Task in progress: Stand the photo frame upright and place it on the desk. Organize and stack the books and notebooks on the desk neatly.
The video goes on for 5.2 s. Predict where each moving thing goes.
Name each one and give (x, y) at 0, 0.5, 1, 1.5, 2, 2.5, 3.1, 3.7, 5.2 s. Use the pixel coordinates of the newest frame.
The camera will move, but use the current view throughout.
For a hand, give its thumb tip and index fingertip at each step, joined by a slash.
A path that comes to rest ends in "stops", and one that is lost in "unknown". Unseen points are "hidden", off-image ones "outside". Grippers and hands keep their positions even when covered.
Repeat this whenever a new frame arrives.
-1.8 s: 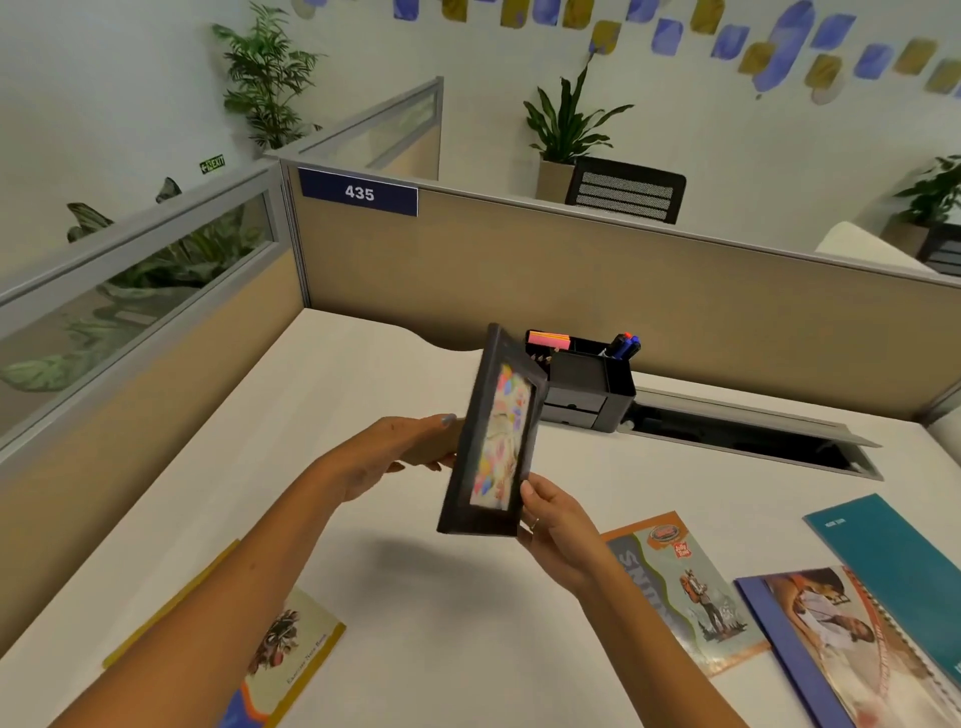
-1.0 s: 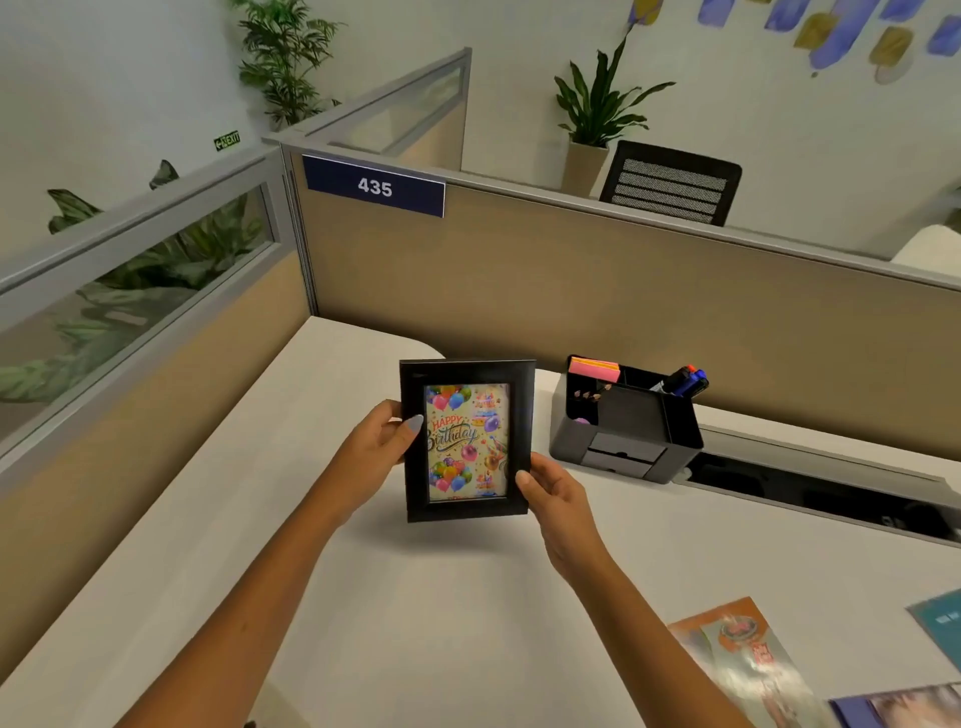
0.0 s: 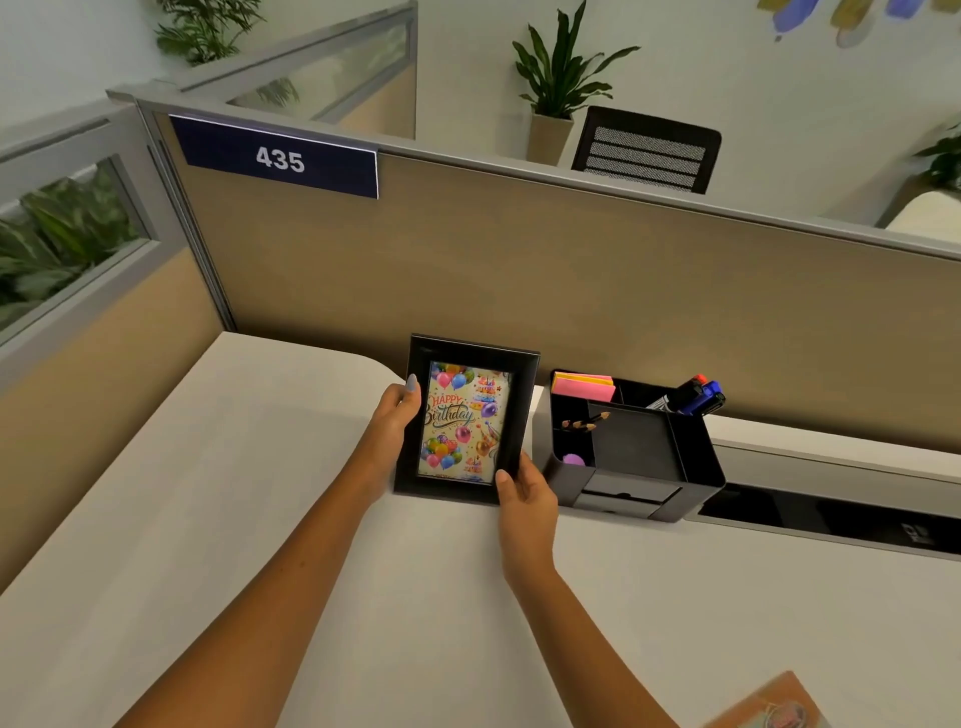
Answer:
orange and grey hiker notebook: (773, 710) (773, 710) (773, 710) (773, 710) (773, 710) (773, 710) (719, 714) outside (612, 660)
left hand: (419, 376)/(429, 389) (429, 380)/(436, 387) (391, 553)/(371, 521) outside outside outside outside outside outside
right hand: (500, 478)/(516, 451) (501, 527)/(530, 494) (517, 644)/(534, 595) outside outside outside outside outside outside

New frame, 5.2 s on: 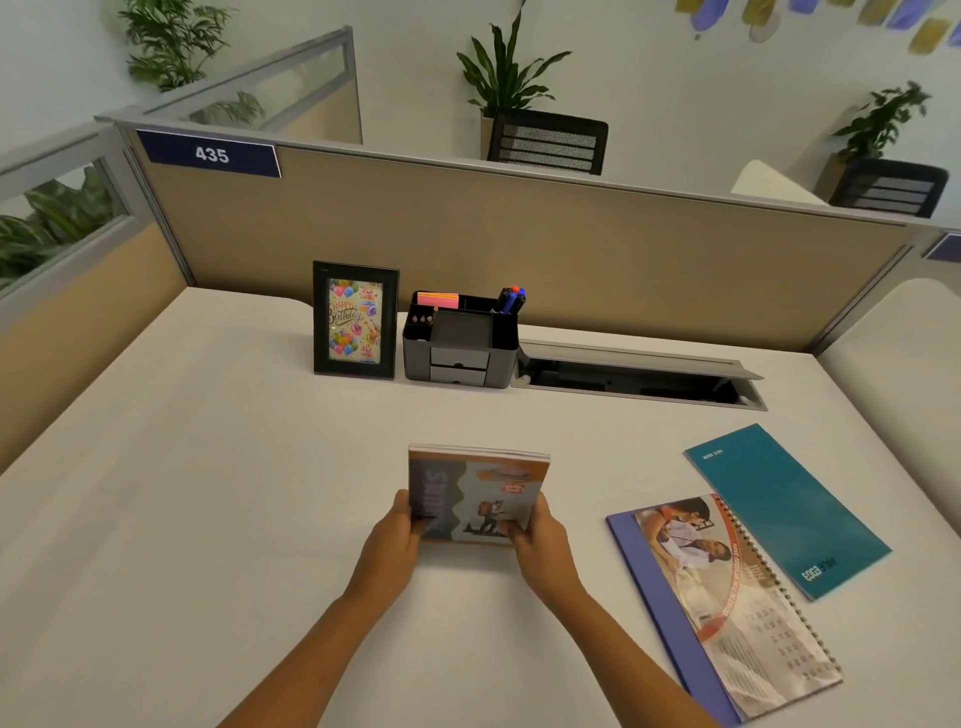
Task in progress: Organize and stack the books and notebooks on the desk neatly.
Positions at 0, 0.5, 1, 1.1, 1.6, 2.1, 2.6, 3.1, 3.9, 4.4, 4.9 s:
orange and grey hiker notebook: (476, 495) (516, 495) (532, 501) (531, 501) (529, 503) (510, 529) (561, 562) (537, 516) (520, 504) (381, 528) (219, 492)
teal notebook: (785, 507) (785, 507) (785, 507) (786, 499) (774, 454) (656, 454) (615, 573) (580, 491) (533, 441) (403, 462) (249, 444)
left hand: (427, 515)/(424, 498) (480, 504)/(475, 497) (500, 506)/(488, 508) (499, 506)/(488, 509) (502, 509)/(490, 509) (469, 522)/(473, 509) (509, 530)/(509, 536) (475, 514)/(477, 502) (467, 518)/(459, 511) (321, 529)/(324, 510) (143, 491)/(158, 486)
right hand: (509, 522)/(513, 489) (559, 509)/(564, 493) (764, 530)/(841, 566) (760, 532)/(835, 572) (824, 502)/(833, 501) (742, 442)/(736, 423) (652, 490)/(635, 475) (578, 543)/(592, 514) (563, 538)/(578, 513) (418, 553)/(432, 503) (250, 508)/(267, 468)

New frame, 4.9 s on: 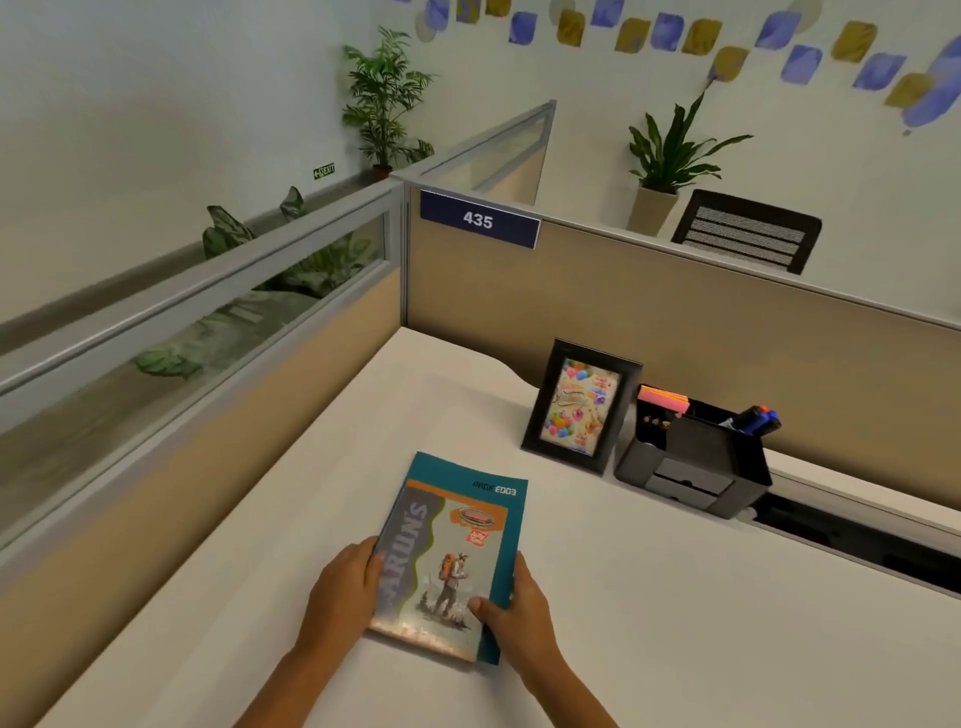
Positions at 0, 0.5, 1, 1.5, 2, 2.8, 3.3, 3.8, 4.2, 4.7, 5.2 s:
orange and grey hiker notebook: (438, 570) (403, 461) (391, 437) (384, 429) (379, 428) (378, 418) stops
teal notebook: (463, 518) (421, 431) (408, 413) (402, 407) stops
left hand: (375, 551)/(382, 544) (345, 438)/(346, 431) (335, 417)/(336, 411) (330, 448)/(307, 428) (350, 476)/(319, 475) (351, 538)/(352, 509) (532, 709)/(525, 667) outside outside outside outside
right hand: (474, 604)/(491, 560) (416, 471)/(443, 459) (405, 441)/(432, 429) (410, 465)/(422, 461) (402, 476)/(418, 456) (525, 582)/(519, 576) outside outside outside outside outside

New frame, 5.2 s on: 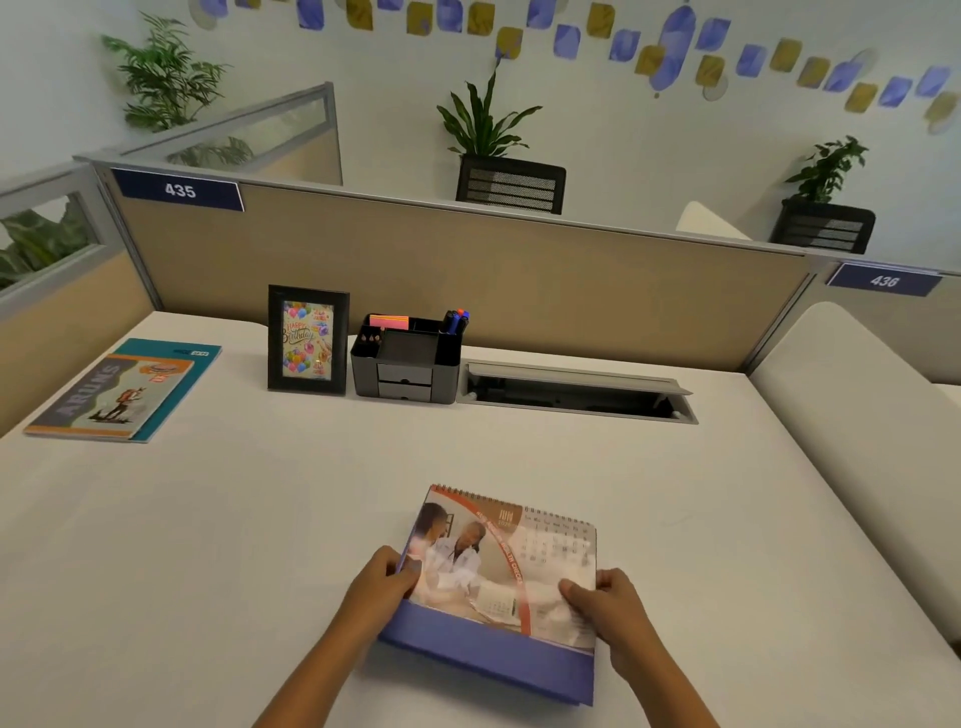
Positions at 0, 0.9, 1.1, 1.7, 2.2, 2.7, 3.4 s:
spiral desk calendar with blue base: (495, 588) (460, 534) (466, 528) (586, 467) (702, 457) (720, 436) (722, 429)
left hand: (418, 560)/(410, 574) (370, 534)/(368, 511) (375, 524)/(372, 505) (521, 449)/(516, 448) (666, 434)/(656, 433) (695, 417)/(685, 408) (692, 423)/(673, 415)
right hand: (560, 587)/(578, 587) (523, 542)/(525, 516) (522, 539)/(529, 514) (665, 471)/(668, 450) (809, 439)/(793, 431) (801, 419)/(801, 411) (804, 426)/(824, 413)

